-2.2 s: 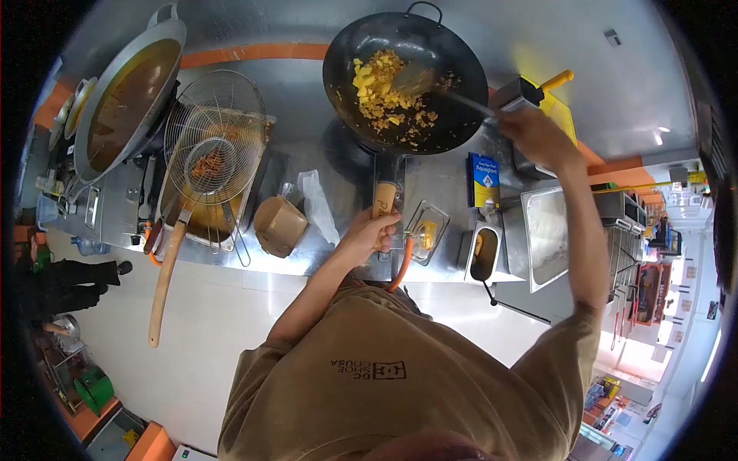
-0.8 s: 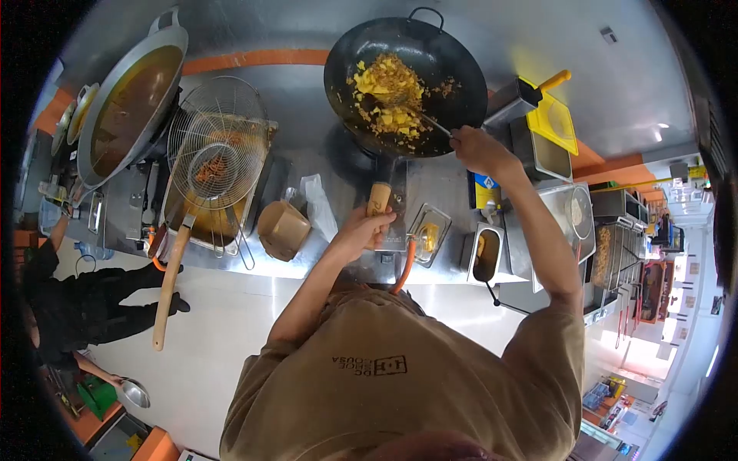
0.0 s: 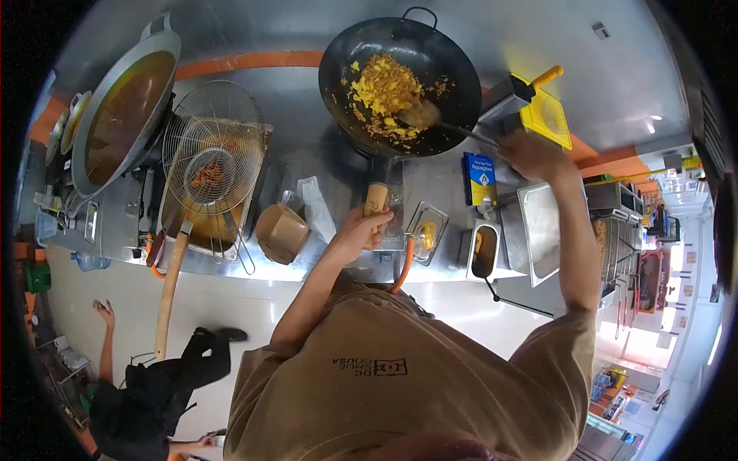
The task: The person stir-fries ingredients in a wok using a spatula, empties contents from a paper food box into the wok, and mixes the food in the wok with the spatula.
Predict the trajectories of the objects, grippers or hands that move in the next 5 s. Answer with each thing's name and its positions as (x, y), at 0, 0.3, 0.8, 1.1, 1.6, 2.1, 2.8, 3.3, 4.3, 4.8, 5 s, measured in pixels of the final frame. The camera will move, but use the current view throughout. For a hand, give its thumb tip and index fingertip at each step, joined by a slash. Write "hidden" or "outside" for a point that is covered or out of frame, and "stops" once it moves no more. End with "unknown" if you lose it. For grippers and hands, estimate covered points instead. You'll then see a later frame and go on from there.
long metal spatula: (457, 129) (438, 104) (433, 129) (439, 138) (444, 92) (433, 120) (466, 126) (471, 85) (448, 130) (432, 119) (441, 89)
left hand: (392, 216)/(386, 213) (391, 216)/(385, 214) (388, 215)/(383, 212) (387, 214)/(382, 212) (383, 214)/(377, 213) (382, 212)/(376, 213) (376, 207)/(372, 203) (372, 209)/(365, 207) stops
right hand: (501, 148)/(501, 150) (474, 130)/(474, 130) (471, 145)/(475, 152) (480, 152)/(480, 156) (488, 120)/(481, 110) (476, 147)/(469, 141) (508, 135)/(512, 136) (520, 102)/(515, 99) (488, 149)/(487, 144) (463, 136)/(465, 136) (486, 114)/(488, 109)

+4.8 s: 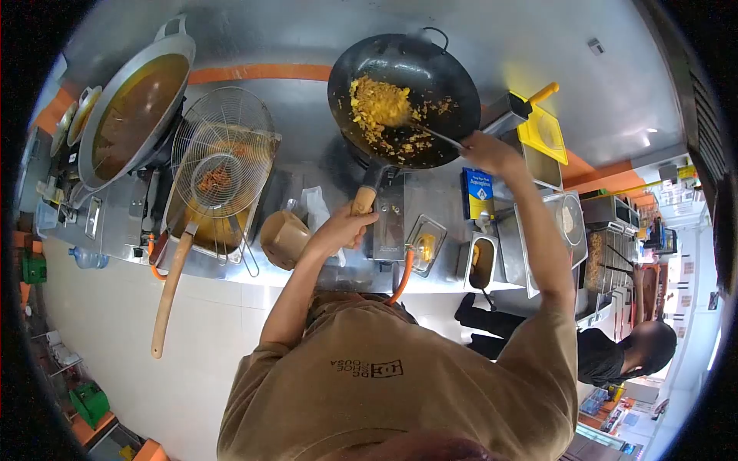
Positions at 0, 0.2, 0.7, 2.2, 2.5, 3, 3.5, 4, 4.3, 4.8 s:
long metal spatula: (434, 134) (443, 105) (434, 103) (456, 102) (435, 132) (442, 124) (448, 141) (483, 106) (438, 91) (437, 128)
right hand: (462, 150)/(464, 151) (484, 129)/(486, 125) (475, 125)/(478, 122) (495, 124)/(497, 124) (467, 157)/(462, 152) (475, 139)/(473, 144) (478, 149)/(477, 149) (517, 115)/(521, 111) (478, 104)/(470, 94) (473, 141)/(469, 143)

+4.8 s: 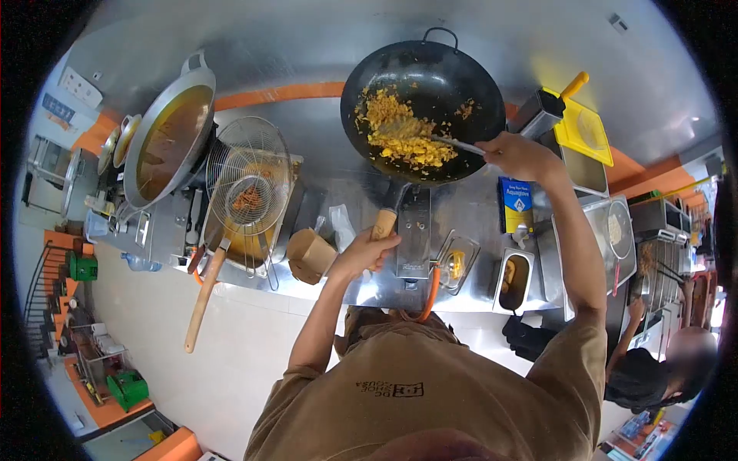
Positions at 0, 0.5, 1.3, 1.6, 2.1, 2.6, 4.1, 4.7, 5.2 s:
black wok with wooden handle: (422, 115) (409, 113) (404, 112) (405, 112) (408, 113) (408, 113) (407, 113) (409, 115) (413, 123)
long metal spatula: (444, 139) (435, 147) (432, 129) (470, 140) (425, 139) (444, 152) (436, 135) (436, 139) (441, 100)
left hand: (399, 239)/(393, 239) (398, 232)/(399, 237) (399, 233)/(397, 238) (392, 230)/(390, 237) (397, 232)/(393, 239) (387, 228)/(384, 236) (384, 226)/(382, 234) (378, 225)/(376, 227) (322, 199)/(321, 188)
right hand: (484, 151)/(483, 153) (470, 169)/(467, 162) (466, 148)/(472, 148) (517, 164)/(511, 156) (457, 163)/(457, 154) (483, 161)/(491, 165) (471, 155)/(478, 155) (470, 167)/(476, 165) (492, 109)/(491, 105)

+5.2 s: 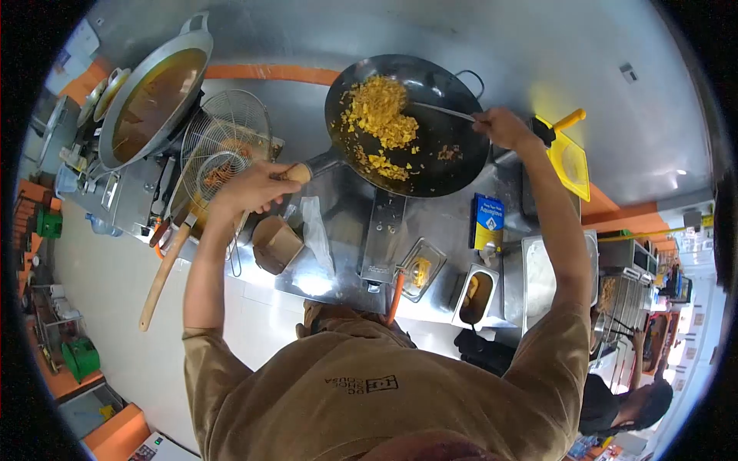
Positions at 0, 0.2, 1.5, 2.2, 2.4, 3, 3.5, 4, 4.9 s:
black wok with wooden handle: (407, 127) (403, 125) (408, 125) (396, 120) (387, 117) (391, 115) (394, 115) stops
long metal spatula: (436, 108) (464, 79) (500, 149) (511, 122) (440, 123) (436, 140) (421, 142) (431, 163) (422, 121)
left hand: (300, 189)/(299, 177) (284, 167)/(286, 155) (315, 207)/(303, 211) (339, 228)/(342, 229) (346, 229)/(347, 232) (363, 235)/(363, 235) (374, 237)/(373, 235) (375, 237)/(375, 235) (372, 235)/(367, 239)
right hand: (485, 127)/(485, 123) (505, 87)/(501, 80) (551, 199)/(542, 169) (541, 110)/(550, 110) (487, 134)/(490, 134) (465, 160)/(468, 156) (444, 159)/(447, 155) (466, 182)/(474, 185) (450, 142)/(453, 141)

